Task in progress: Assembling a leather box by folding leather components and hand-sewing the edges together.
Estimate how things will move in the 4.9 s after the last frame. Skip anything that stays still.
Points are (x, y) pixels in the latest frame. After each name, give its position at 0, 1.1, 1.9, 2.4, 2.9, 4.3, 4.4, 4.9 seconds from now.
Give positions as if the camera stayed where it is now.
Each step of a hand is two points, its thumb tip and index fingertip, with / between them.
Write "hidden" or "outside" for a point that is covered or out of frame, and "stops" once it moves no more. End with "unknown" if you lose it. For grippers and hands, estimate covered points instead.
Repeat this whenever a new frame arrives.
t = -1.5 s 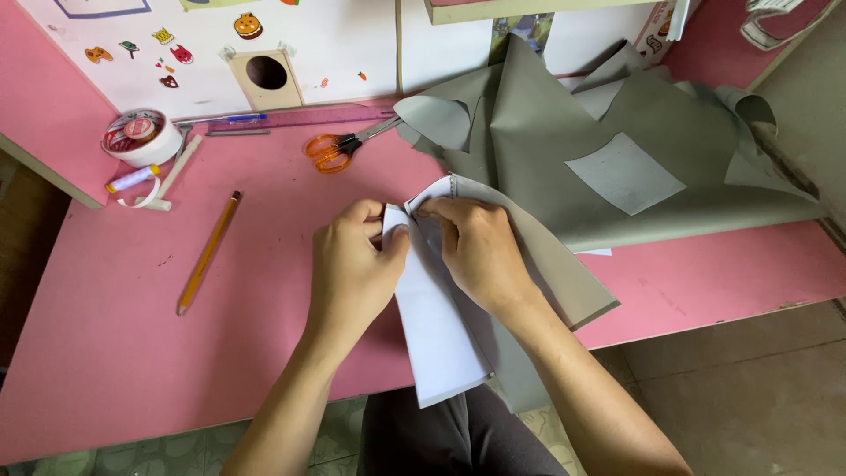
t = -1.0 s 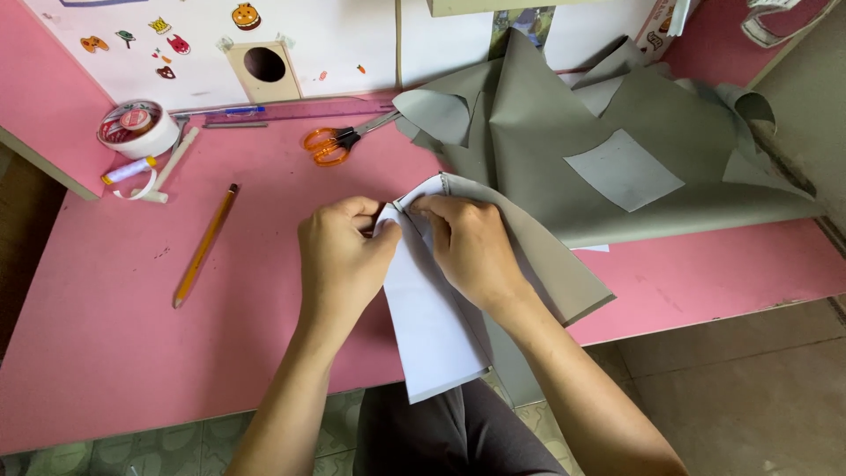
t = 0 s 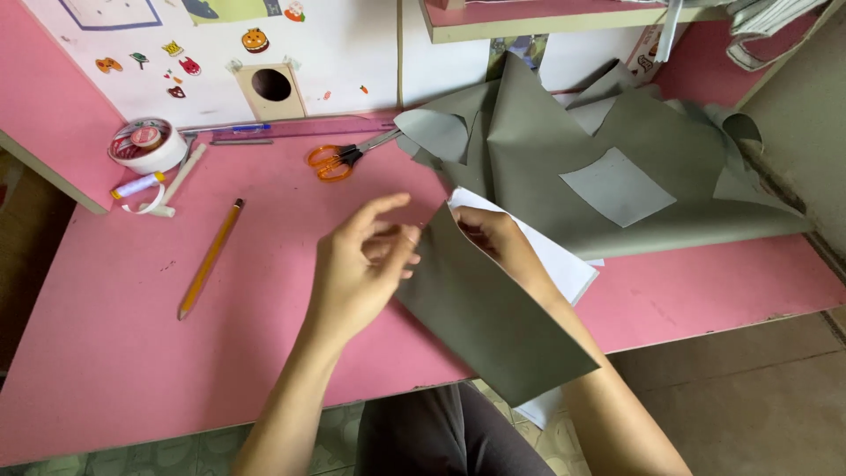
green leather box piece with white lining: (492, 297) (504, 311) (484, 324) (483, 327) (481, 328) (500, 310) (504, 311) (494, 309)
left hand: (412, 235)/(405, 201) (450, 264)/(437, 233) (399, 266)/(401, 242) (399, 265)/(403, 240) (396, 266)/(401, 239) (430, 249)/(434, 238) (434, 254)/(433, 236) (421, 237)/(423, 237)
right hand: (438, 238)/(426, 243) (449, 237)/(434, 231) (454, 241)/(437, 237) (456, 246)/(439, 242) (454, 243)/(436, 237) (450, 242)/(435, 253) (449, 243)/(433, 256) (443, 238)/(428, 262)

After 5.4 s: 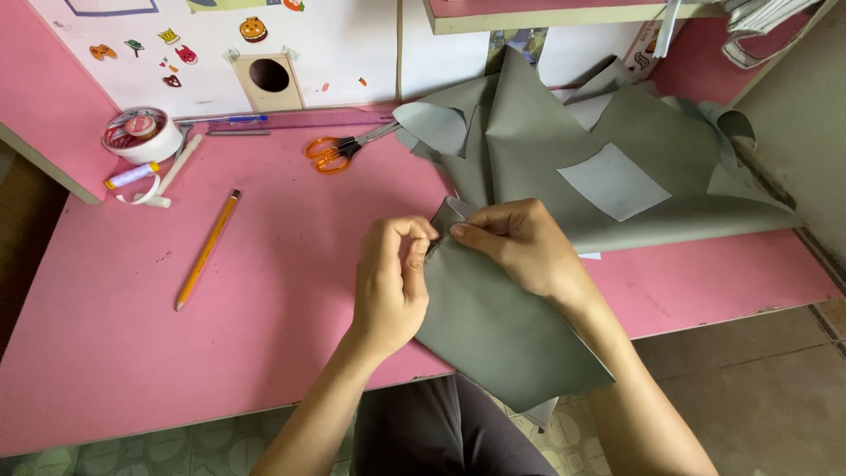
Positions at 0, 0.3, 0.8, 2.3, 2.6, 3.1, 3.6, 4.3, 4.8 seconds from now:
green leather box piece with white lining: (500, 311) (498, 313) (488, 313) (494, 321) (491, 322) (496, 326) stops
sewing needle with thread: hidden (407, 241) (380, 238) (429, 243) (426, 252) (439, 253) stops
left hand: (415, 236)/(424, 246) (407, 240)/(416, 248) (382, 236)/(394, 243) (423, 245)/(439, 241) (415, 253)/(424, 233) (422, 264)/(430, 264) stops

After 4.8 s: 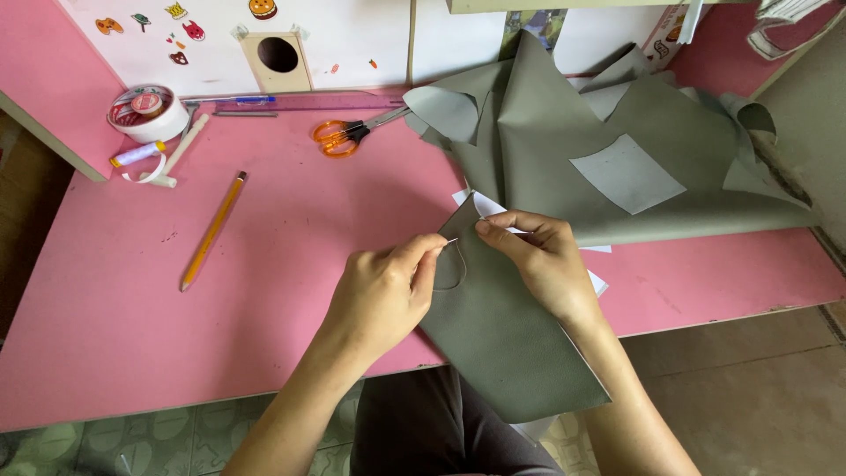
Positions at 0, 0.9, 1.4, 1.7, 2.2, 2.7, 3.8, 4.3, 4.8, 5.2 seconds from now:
green leather box piece with white lining: (505, 320) (500, 314) (491, 316) (487, 312) (482, 320) (484, 317) (489, 317) (488, 318) (488, 326) (486, 331)
sewing needle with thread: (449, 242) (430, 254) (418, 262) (409, 261) (408, 262) (410, 258) (419, 259) (409, 260) (397, 275) (388, 287)
left hand: (430, 250)/(444, 251) (417, 263)/(431, 225) (399, 267)/(416, 263) (393, 266)/(408, 263) (389, 270)/(397, 258) (392, 264)/(403, 256) (399, 263)/(416, 252) (392, 261)/(403, 259) (385, 260)/(396, 259) (371, 268)/(391, 271)
right hand: (483, 227)/(478, 233) (455, 272)/(449, 247) (432, 234)/(428, 244) (438, 238)/(434, 241) (437, 242)/(439, 241) (435, 241)/(431, 242) (430, 242)/(429, 257) (431, 272)/(416, 260) (410, 261)/(405, 274) (435, 271)/(427, 283)

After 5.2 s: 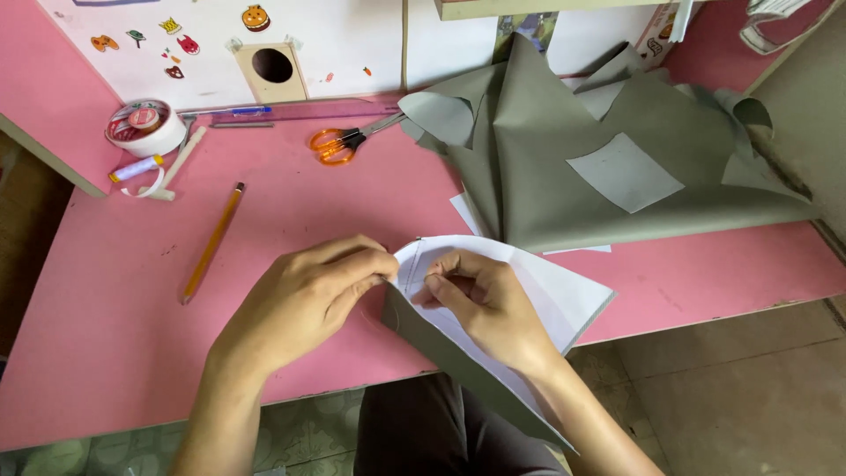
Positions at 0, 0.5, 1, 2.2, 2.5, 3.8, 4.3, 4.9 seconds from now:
green leather box piece with white lining: (486, 337) (479, 348) (479, 348) (466, 321) (472, 342) (472, 369) (466, 371) (463, 365)
sewing needle with thread: (387, 296) (376, 311) (377, 305) (419, 287) (401, 311) (379, 311) (365, 314) (360, 310)
left hand: (369, 277)/(389, 279) (333, 303)/(347, 309) (341, 303)/(352, 312) (311, 301)/(330, 310) (333, 315)/(338, 324) (341, 311)/(358, 302) (331, 310)/(340, 311) (331, 309)/(342, 306)
right hand: (433, 278)/(426, 291) (388, 298)/(381, 307) (394, 299)/(394, 308) (428, 289)/(435, 297) (412, 314)/(415, 320) (395, 315)/(390, 322) (395, 314)/(381, 313) (395, 310)/(375, 309)

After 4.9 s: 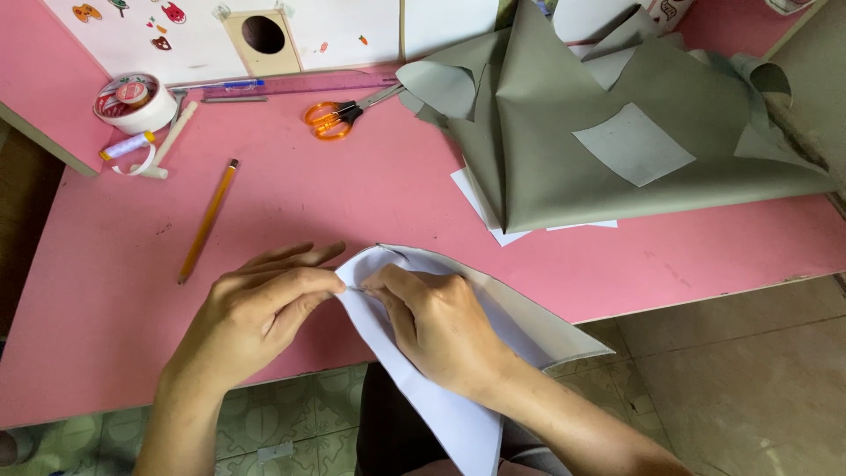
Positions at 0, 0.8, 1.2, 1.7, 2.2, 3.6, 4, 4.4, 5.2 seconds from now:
green leather box piece with white lining: (463, 344) (465, 347) (467, 346) (473, 328) (468, 319) (461, 293) (467, 291) stops
left hand: (326, 288)/(336, 285) (325, 288)/(336, 288) (327, 284)/(339, 288) (328, 284)/(340, 284) (329, 281)/(339, 284) (356, 254)/(362, 251) (370, 252)/(382, 247) (378, 256)/(387, 260) (377, 247)/(380, 256)
right hand: (392, 289)/(371, 287) (387, 285)/(373, 288) (384, 284)/(369, 281) (376, 271)/(367, 283) (374, 269)/(368, 270) (383, 260)/(366, 271) (405, 242)/(389, 247) (398, 241)/(388, 244) (403, 240)/(384, 239)

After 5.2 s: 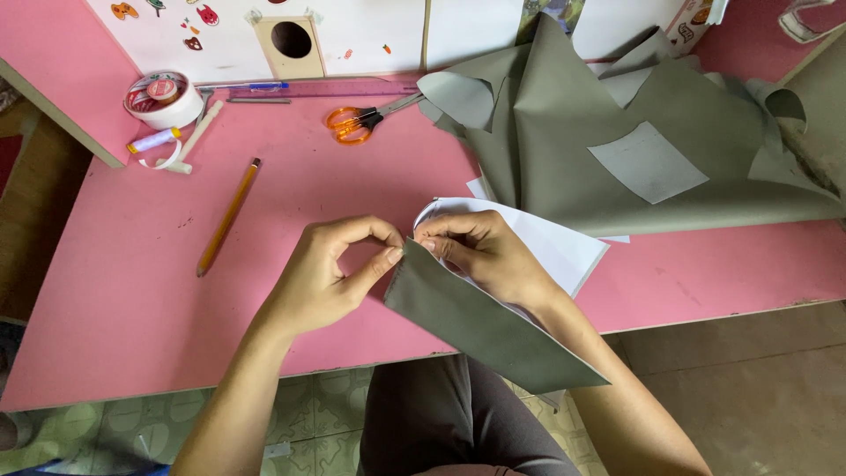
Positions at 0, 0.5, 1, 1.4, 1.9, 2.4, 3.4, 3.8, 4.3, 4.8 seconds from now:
green leather box piece with white lining: (489, 297) (489, 298) (491, 304) (493, 301) (489, 296) (494, 302) (476, 290) (476, 290) (472, 311) (470, 311)
sewing needle with thread: hidden hidden hidden hidden hidden (402, 241) (400, 184) (461, 146) (505, 114) (502, 141)
left hand: (398, 249)/(401, 257) (394, 247)/(400, 255) (398, 253)/(401, 259) (402, 253)/(405, 258) (401, 245)/(403, 243) (396, 239)/(402, 238) (396, 181)/(397, 187) (418, 209)/(401, 177) (396, 285)/(385, 296) (393, 281)/(382, 291)
right hand: (422, 243)/(404, 242) (422, 240)/(404, 240) (420, 242)/(398, 241) (423, 243)/(412, 239) (423, 247)/(412, 245) (424, 227)/(418, 196) (505, 186)/(494, 142) (466, 154)/(459, 170) (518, 121)/(507, 142) (524, 145)/(505, 140)

